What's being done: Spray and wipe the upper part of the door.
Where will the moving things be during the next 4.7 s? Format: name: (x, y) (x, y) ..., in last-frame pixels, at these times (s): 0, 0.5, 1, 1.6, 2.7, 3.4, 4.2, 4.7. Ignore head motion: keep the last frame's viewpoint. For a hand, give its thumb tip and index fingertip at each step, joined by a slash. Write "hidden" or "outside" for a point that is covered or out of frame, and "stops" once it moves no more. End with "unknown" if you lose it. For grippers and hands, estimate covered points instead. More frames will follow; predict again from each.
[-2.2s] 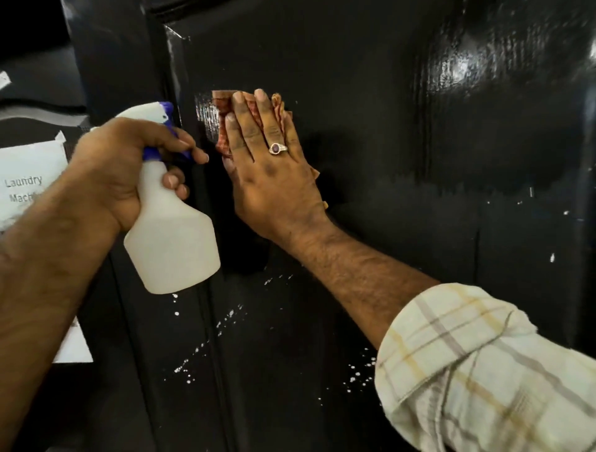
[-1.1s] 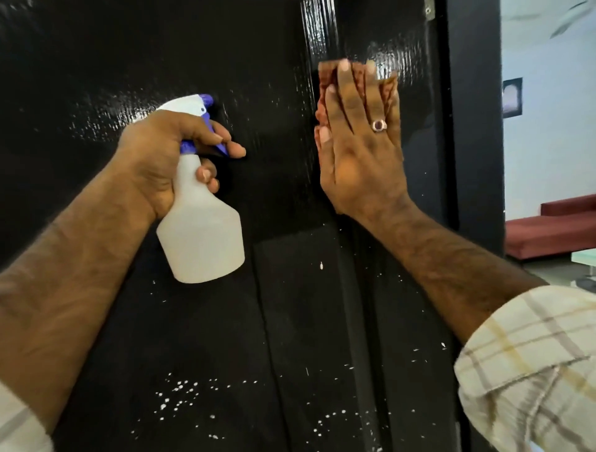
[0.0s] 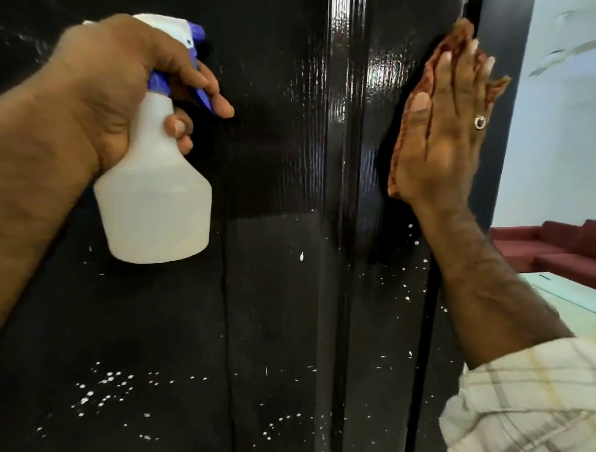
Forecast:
white spray bottle with blue nozzle: hidden hidden (164, 186) (212, 235) (224, 280) (205, 305) (219, 333) (187, 390)
red-orange checked cloth: hidden hidden (407, 113) (380, 139) (432, 219) (319, 256) (363, 202) (411, 188)

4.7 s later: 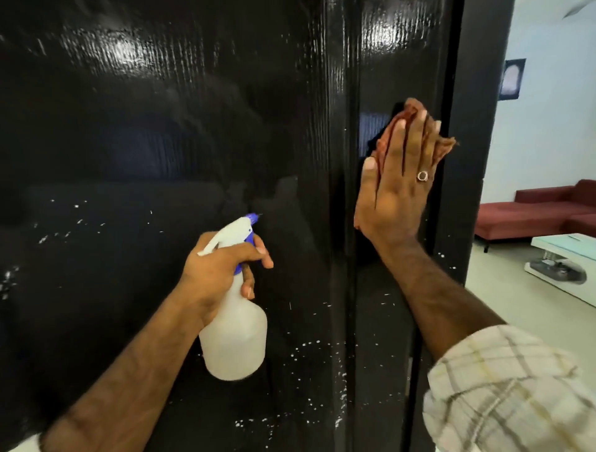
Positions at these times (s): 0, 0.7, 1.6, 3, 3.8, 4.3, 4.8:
white spray bottle with blue nozzle: (233, 309) (204, 335) (118, 362) (11, 367) outside outside outside
red-orange checked cloth: (405, 147) (304, 180) (286, 230) (202, 219) (108, 196) (35, 301) outside
left hand: (258, 250)/(258, 248) (225, 269)/(222, 265) (146, 285)/(152, 285) (43, 296)/(52, 296) outside outside outside
right hand: (380, 156)/(413, 123) (278, 210)/(287, 166) (276, 256)/(269, 217) (187, 248)/(182, 205) (94, 225)/(91, 179) (43, 326)/(13, 293) outside

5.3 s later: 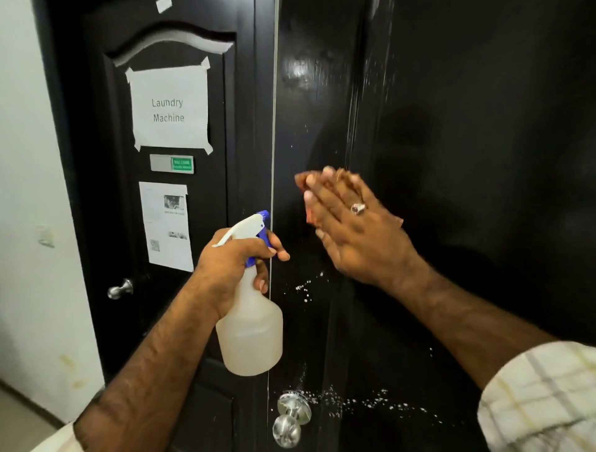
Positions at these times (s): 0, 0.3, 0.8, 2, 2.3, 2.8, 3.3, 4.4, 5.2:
white spray bottle with blue nozzle: (250, 305) (254, 253) (212, 243) (216, 286) (220, 297) (222, 307) (225, 309) (298, 332) (434, 362)
red-orange checked cloth: (328, 198) (335, 107) (312, 65) (345, 185) (333, 287) (345, 295) (364, 289) (430, 275) outside
left hand: (269, 250)/(276, 247) (270, 202)/(277, 198) (234, 196)/(239, 189) (241, 253)/(248, 252) (246, 266)/(253, 265) (247, 275)/(254, 273) (252, 277)/(263, 278) (327, 299)/(336, 298) (449, 316)/(452, 314)
right hand: (323, 227)/(314, 186) (314, 141)/(318, 90) (285, 92)/(299, 36) (321, 189)/(354, 164) (314, 306)/(317, 270) (327, 309)/(335, 274) (341, 299)/(351, 267) (408, 286)/(425, 256) outside

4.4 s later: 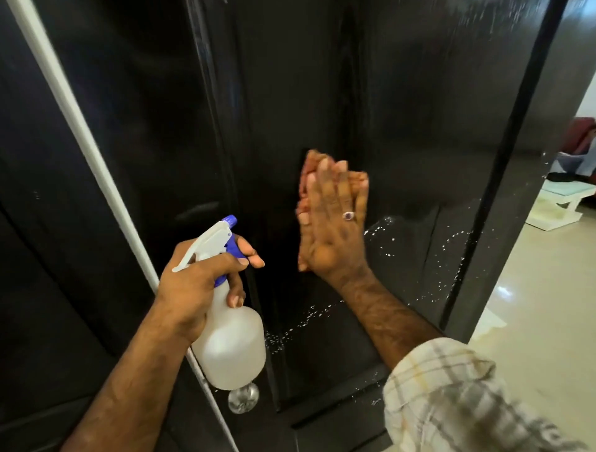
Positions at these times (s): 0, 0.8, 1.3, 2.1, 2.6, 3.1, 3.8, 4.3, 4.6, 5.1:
white spray bottle with blue nozzle: (226, 315) (359, 267) (330, 267) (480, 223) (494, 212) (493, 213) (487, 217) (485, 219) (487, 229) (500, 303)
red-orange checked cloth: (326, 191) (462, 168) (354, 185) (505, 164) (536, 158) (544, 142) (508, 154) (491, 180) (527, 180) (530, 253)
left hand: (244, 261)/(250, 254) (356, 223)/(355, 219) (331, 222)/(335, 218) (481, 189)/(477, 188) (494, 182)/(493, 183) (489, 186)/(490, 185) (481, 190)/(488, 188) (480, 190)/(486, 188) (485, 200)/(488, 198) (496, 268)/(496, 272)
right hand: (309, 210)/(317, 174) (445, 176)/(458, 152) (334, 213)/(345, 177) (487, 181)/(495, 155) (530, 161)/(537, 141) (532, 152)/(544, 128) (492, 177)/(505, 149) (478, 201)/(487, 174) (519, 190)/(523, 168) (530, 234)/(524, 225)

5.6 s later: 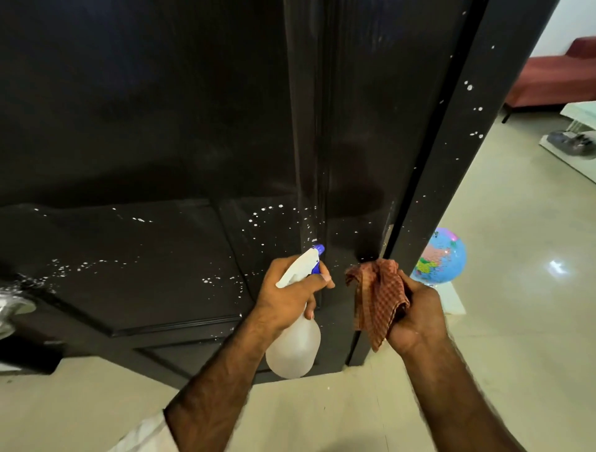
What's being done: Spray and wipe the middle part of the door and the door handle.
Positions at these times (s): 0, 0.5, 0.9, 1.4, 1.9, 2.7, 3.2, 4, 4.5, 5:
white spray bottle with blue nozzle: (294, 322) (288, 314) (276, 310) (292, 301) (310, 313) (284, 318) (269, 293) (264, 294) (271, 308) (265, 311)
red-orange checked cloth: (377, 296) (356, 199) (372, 217) (381, 197) (368, 282) (345, 284) (321, 195) (323, 195) (318, 270) (317, 300)
left hand: (322, 276)/(322, 280) (309, 261)/(308, 266) (299, 257)/(298, 261) (315, 247)/(313, 250) (337, 277)/(335, 276) (304, 277)/(304, 281) (284, 245)/(275, 243) (281, 244)/(279, 248) (291, 265)/(291, 268) (282, 268)/(282, 271)
right hand: (396, 271)/(381, 266) (345, 214)/(360, 200) (375, 213)/(380, 205) (388, 190)/(387, 184) (360, 295)/(365, 276) (349, 304)/(337, 286) (322, 188)/(328, 178) (322, 186)/(328, 173) (319, 254)/(327, 247) (322, 289)/(325, 282)

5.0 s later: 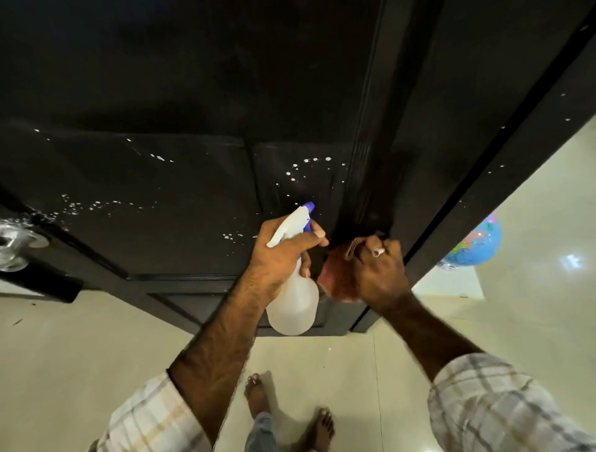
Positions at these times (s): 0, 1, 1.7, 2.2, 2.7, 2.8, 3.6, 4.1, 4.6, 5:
white spray bottle with blue nozzle: (293, 278) (284, 297) (266, 271) (252, 255) (235, 284) (232, 276) (205, 277) (178, 294) (105, 232) (136, 277)
red-orange checked cloth: (345, 270) (334, 269) (322, 248) (296, 114) (302, 233) (288, 186) (248, 211) (241, 239) (141, 145) (260, 238)
left hand: (316, 233)/(316, 237) (309, 259)/(309, 261) (285, 227)/(287, 230) (270, 203)/(242, 185) (260, 233)/(258, 220) (256, 224)/(252, 211) (224, 236)/(199, 220) (214, 260)/(198, 240) (136, 190)/(118, 175) (157, 236)/(160, 236)
right hand: (351, 260)/(354, 253) (330, 274)/(333, 266) (318, 252)/(322, 245) (319, 91)/(312, 82) (298, 234)/(298, 229) (293, 180)/(294, 170) (235, 223)/(239, 197) (247, 244)/(242, 238) (132, 133)/(147, 123) (255, 245)/(255, 230)

